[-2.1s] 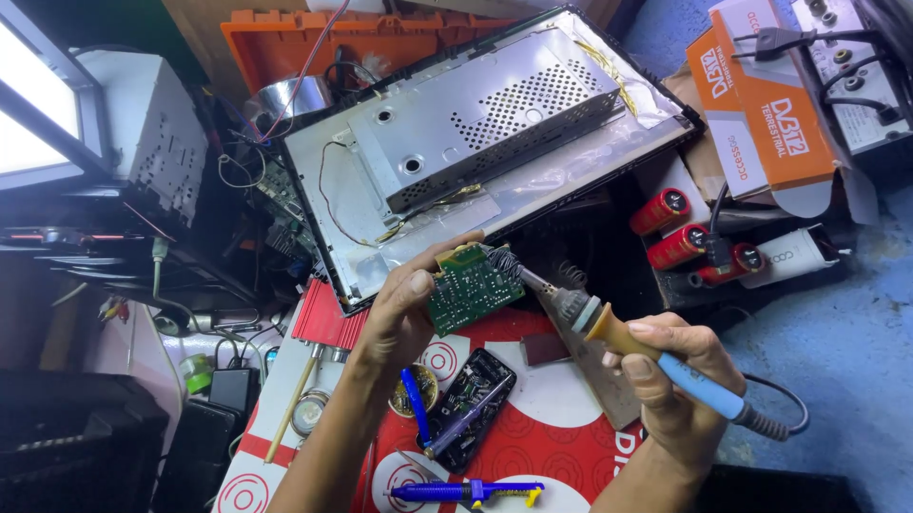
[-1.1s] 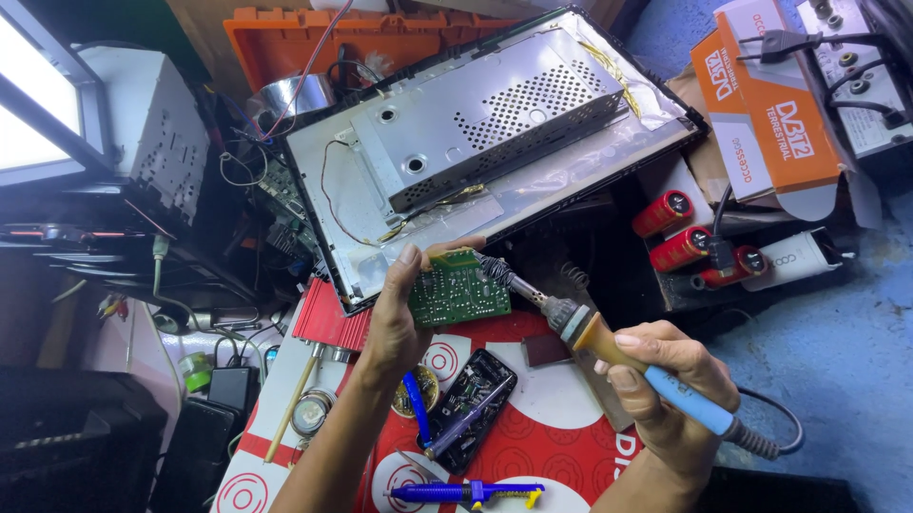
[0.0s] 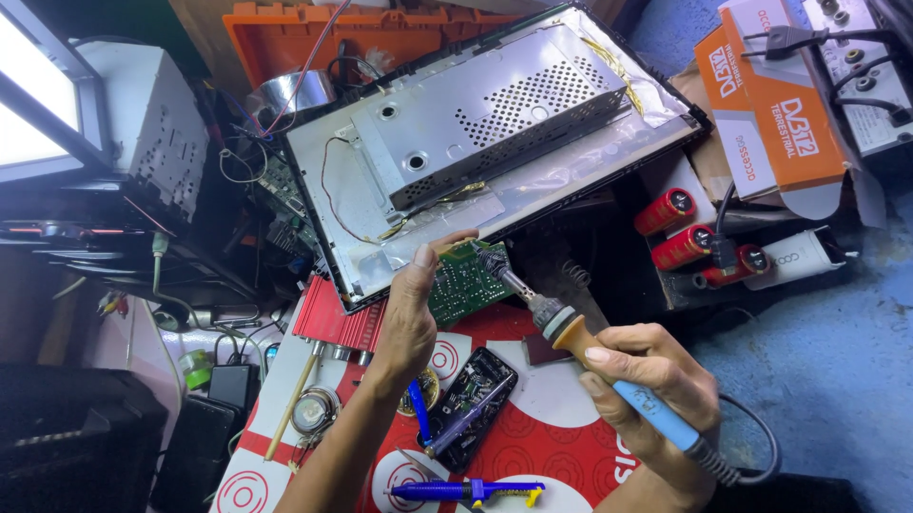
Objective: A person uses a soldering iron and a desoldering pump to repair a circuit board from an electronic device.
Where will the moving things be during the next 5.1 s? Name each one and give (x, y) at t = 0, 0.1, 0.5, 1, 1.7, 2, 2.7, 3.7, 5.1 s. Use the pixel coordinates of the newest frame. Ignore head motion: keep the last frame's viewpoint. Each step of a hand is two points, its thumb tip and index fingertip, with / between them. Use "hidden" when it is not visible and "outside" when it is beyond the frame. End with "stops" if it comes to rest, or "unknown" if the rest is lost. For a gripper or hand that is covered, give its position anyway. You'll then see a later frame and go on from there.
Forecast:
blue and orange soldering iron: (588, 351) (585, 348) (582, 348) (589, 343) (576, 347) (574, 348) (568, 350) (592, 353) (587, 355)
left hand: (420, 249)/(478, 235) (421, 250)/(477, 234) (414, 239)/(480, 242) (419, 241)/(480, 239) (424, 253)/(471, 232) (439, 261)/(461, 228) (431, 257)/(464, 233) (409, 241)/(463, 247) (445, 269)/(461, 226)
right hand: (589, 384)/(597, 360) (586, 381)/(593, 360) (588, 381)/(596, 360) (592, 376)/(604, 352) (580, 382)/(589, 358) (578, 385)/(584, 362) (567, 381)/(569, 364) (590, 389)/(597, 373) (589, 392)/(595, 375)

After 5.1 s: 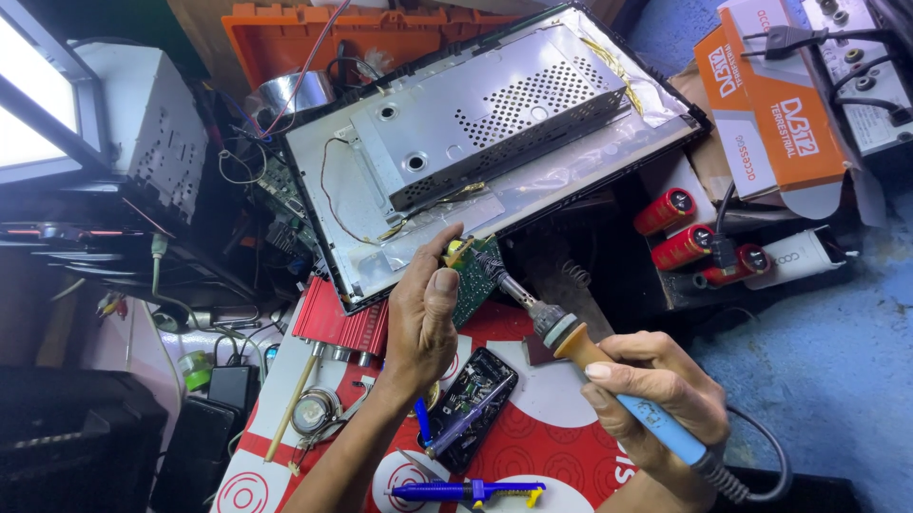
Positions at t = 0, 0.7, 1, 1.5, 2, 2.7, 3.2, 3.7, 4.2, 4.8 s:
blue and orange soldering iron: (588, 356) (579, 360) (573, 361) (571, 363) (570, 364) (581, 360) (586, 354) (584, 362) stops
left hand: (445, 271)/(460, 228) (441, 265)/(465, 232) (430, 260)/(464, 231) (412, 254)/(472, 236) (405, 252)/(463, 229) (411, 245)/(472, 242) (416, 249)/(480, 237) (415, 245)/(482, 240) (419, 251)/(473, 242) (421, 248)/(485, 240)
right hand: (590, 394)/(595, 376) (580, 394)/(583, 379) (582, 402)/(568, 386) (577, 405)/(564, 391) (574, 405)/(561, 392) (579, 392)/(586, 380) (582, 387)/(587, 372) (585, 397)/(588, 381) stops

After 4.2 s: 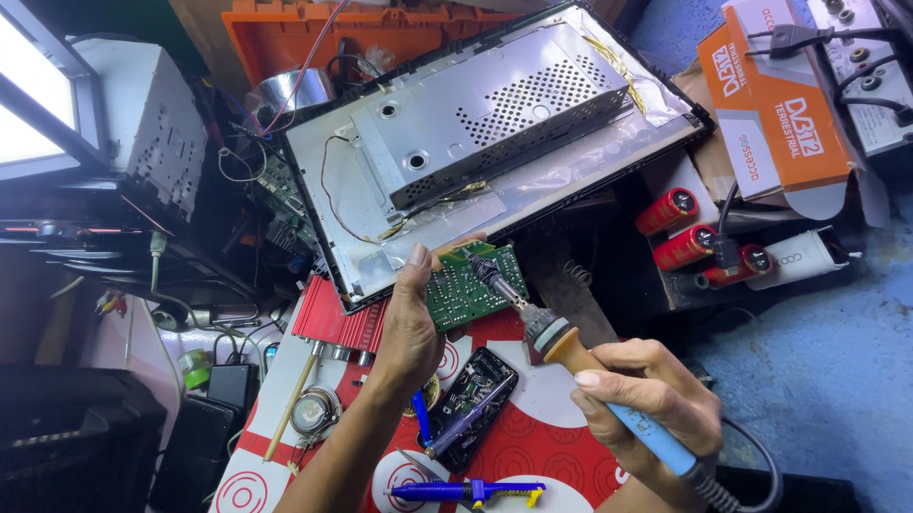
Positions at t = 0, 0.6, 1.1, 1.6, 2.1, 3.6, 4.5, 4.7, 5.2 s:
green circuit board: (472, 286) (475, 289) (478, 290) (481, 294) (490, 305) (496, 301) (499, 311) (498, 313) (511, 323)
blue and orange soldering iron: (578, 361) (578, 363) (584, 365) (619, 370) (650, 340) (611, 386) (662, 339) (662, 339) (664, 352)
left hand: (419, 251)/(473, 242) (420, 248)/(485, 240) (429, 258)/(486, 243) (432, 265)/(485, 237) (438, 272)/(506, 261) (441, 267)/(500, 247) (450, 275)/(515, 258) (448, 265)/(517, 261) (464, 271)/(531, 274)
right hand: (579, 397)/(587, 381) (581, 399)/(586, 381) (588, 400)/(596, 384) (634, 391)/(640, 365) (694, 343)/(666, 334) (619, 414)/(620, 393) (715, 343)/(685, 331) (698, 363)/(685, 330) (713, 349)/(690, 350)

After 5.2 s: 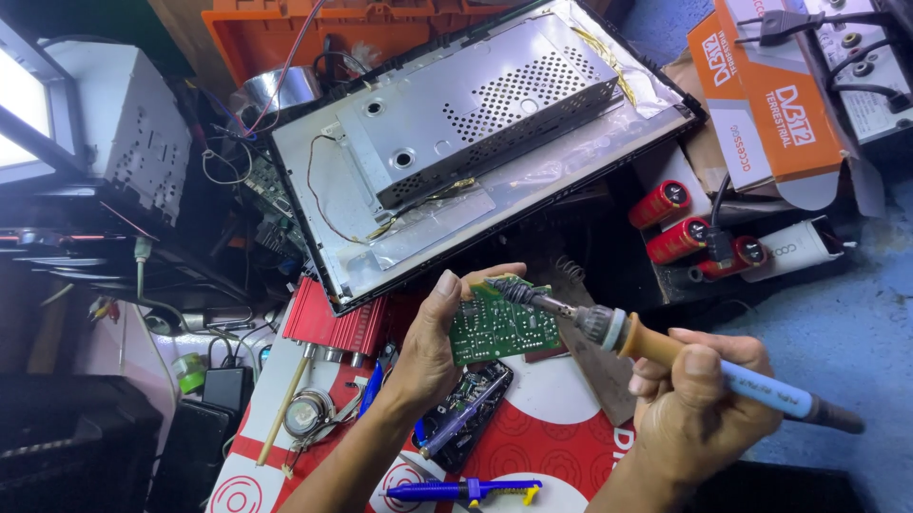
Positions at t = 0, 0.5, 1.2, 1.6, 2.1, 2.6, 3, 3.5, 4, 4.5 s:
green circuit board: (502, 321) (500, 315) (500, 313) (495, 303) (486, 298) (482, 295) (477, 292) stops
blue and orange soldering iron: (656, 348) (678, 358) (664, 350) (640, 354) (606, 367) (600, 363) (590, 357) (602, 345) (603, 356) (605, 354)
left hand: (453, 269)/(522, 271) (444, 267)/(519, 266) (448, 274)/(514, 259) (454, 281)/(498, 255) (434, 274)/(485, 253) (433, 273)/(482, 247) (423, 272)/(473, 241) (418, 264)/(483, 262) (428, 276)/(477, 241) (446, 290)/(467, 235)
right hand: (705, 345)/(683, 344) (732, 363)/(707, 359) (713, 348)/(690, 350) (677, 360)/(684, 352) (611, 399)/(624, 381) (605, 391)/(618, 377) (595, 389)/(611, 374) (604, 378)/(623, 363) (618, 385)/(632, 366) (619, 384)/(632, 366)

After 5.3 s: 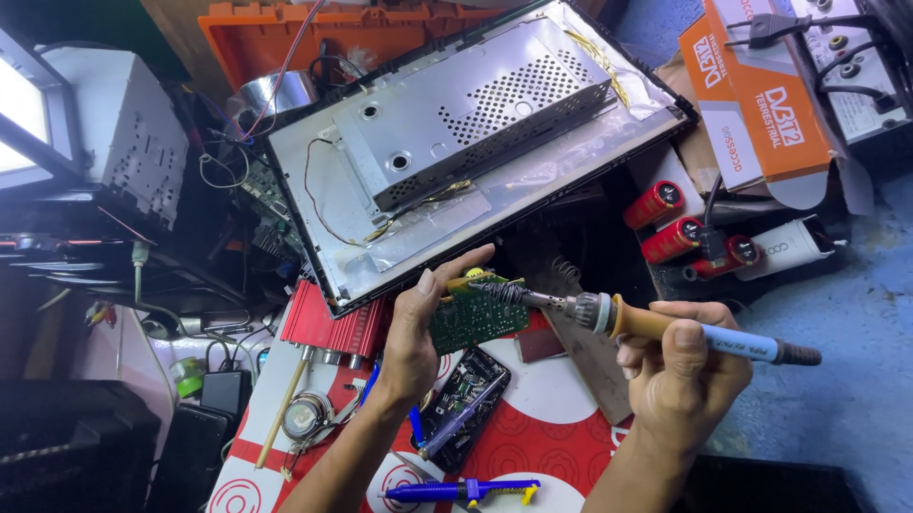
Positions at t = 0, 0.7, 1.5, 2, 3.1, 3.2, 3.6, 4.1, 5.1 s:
green circuit board: (476, 313) (471, 302) (477, 305) (478, 304) (467, 288) (466, 286) (457, 280) (448, 275) (450, 275)
blue and orange soldering iron: (642, 323) (615, 341) (636, 327) (632, 327) (588, 339) (584, 337) (572, 332) (554, 329) (573, 342)
left hand: (432, 272)/(492, 252) (420, 260)/(477, 241) (423, 263)/(484, 243) (426, 265)/(485, 243) (400, 258)/(466, 237) (399, 258)/(465, 236) (386, 258)/(456, 230) (374, 254)/(445, 230) (420, 291)/(423, 220)
right hand: (686, 324)/(659, 317) (638, 364)/(644, 342) (672, 328)/(653, 322) (669, 328)/(649, 320) (594, 361)/(602, 348) (590, 362)/(601, 348) (574, 359)/(582, 345) (551, 357)/(560, 343) (573, 366)/(582, 353)

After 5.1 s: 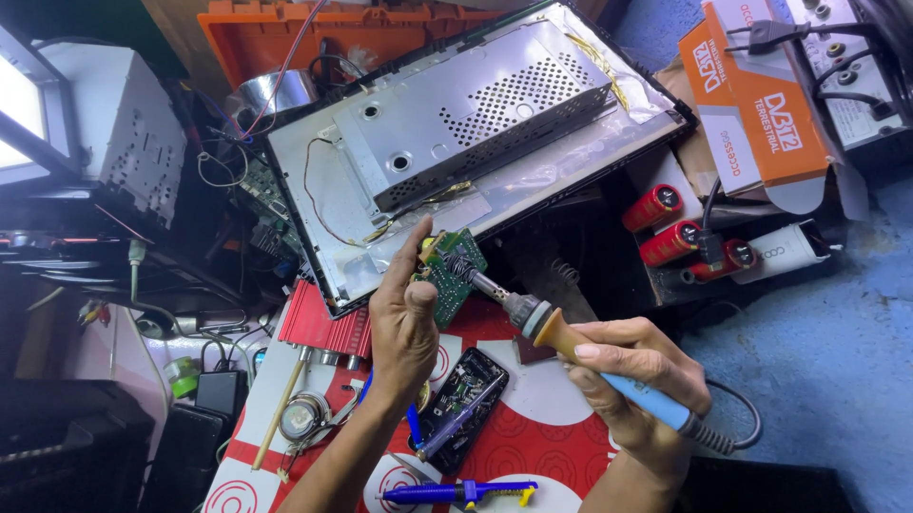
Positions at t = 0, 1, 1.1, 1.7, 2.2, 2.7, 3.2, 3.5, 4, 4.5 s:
green circuit board: (451, 276) (457, 295) (460, 295) (464, 299) (467, 300) (462, 294) stops
blue and orange soldering iron: (573, 345) (614, 325) (617, 323) (625, 320) (628, 320) (615, 316) (602, 310) (607, 308) (618, 310) (618, 311)
left hand: (422, 293)/(424, 221) (371, 262)/(461, 249) (374, 263)/(464, 249) (384, 267)/(466, 248) (390, 279)/(466, 248) (383, 270)/(461, 245) (375, 265)/(454, 242) (380, 271)/(455, 240) (384, 271)/(459, 242) (393, 283)/(457, 243)
right hand: (573, 369)/(582, 355) (646, 334)/(633, 315) (652, 329)/(636, 314) (665, 324)/(636, 313) (669, 319)/(637, 312) (645, 322)/(632, 306) (628, 324)/(621, 303) (634, 312)/(624, 296) (651, 312)/(633, 301) (653, 311)/(631, 304)

